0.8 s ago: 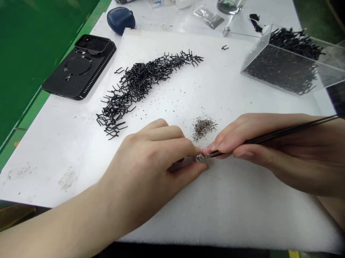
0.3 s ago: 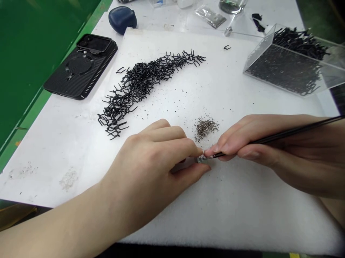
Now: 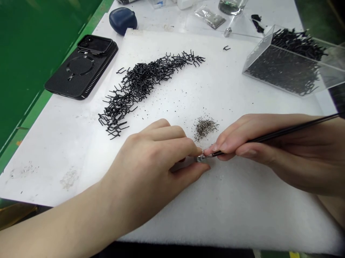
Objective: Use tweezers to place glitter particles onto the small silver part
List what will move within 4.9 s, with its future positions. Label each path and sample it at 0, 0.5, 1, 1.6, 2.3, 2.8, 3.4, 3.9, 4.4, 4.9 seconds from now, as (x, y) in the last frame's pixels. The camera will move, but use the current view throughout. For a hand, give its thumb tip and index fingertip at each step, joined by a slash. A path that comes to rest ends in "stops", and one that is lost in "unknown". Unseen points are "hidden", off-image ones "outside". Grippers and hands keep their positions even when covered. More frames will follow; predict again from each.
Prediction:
black tweezers: (273, 135) (299, 122) (272, 112) stops
small silver metal part: (201, 158) (201, 158) (198, 159) (198, 161) (200, 162) (207, 167) (209, 168) (207, 165) (207, 170) (206, 174)
small black forked piece: hidden hidden hidden hidden hidden hidden hidden hidden (239, 173) (232, 179)
left hand: (201, 158)/(198, 156) (201, 160)/(199, 157) (199, 165)/(198, 159) (209, 169)/(197, 159) (200, 177)/(207, 161) (220, 186)/(221, 153) unknown
right hand: (229, 157)/(225, 153) (245, 140)/(239, 138) (277, 124)/(250, 121) (162, 69)/(160, 59) (235, 101)/(221, 98) unknown

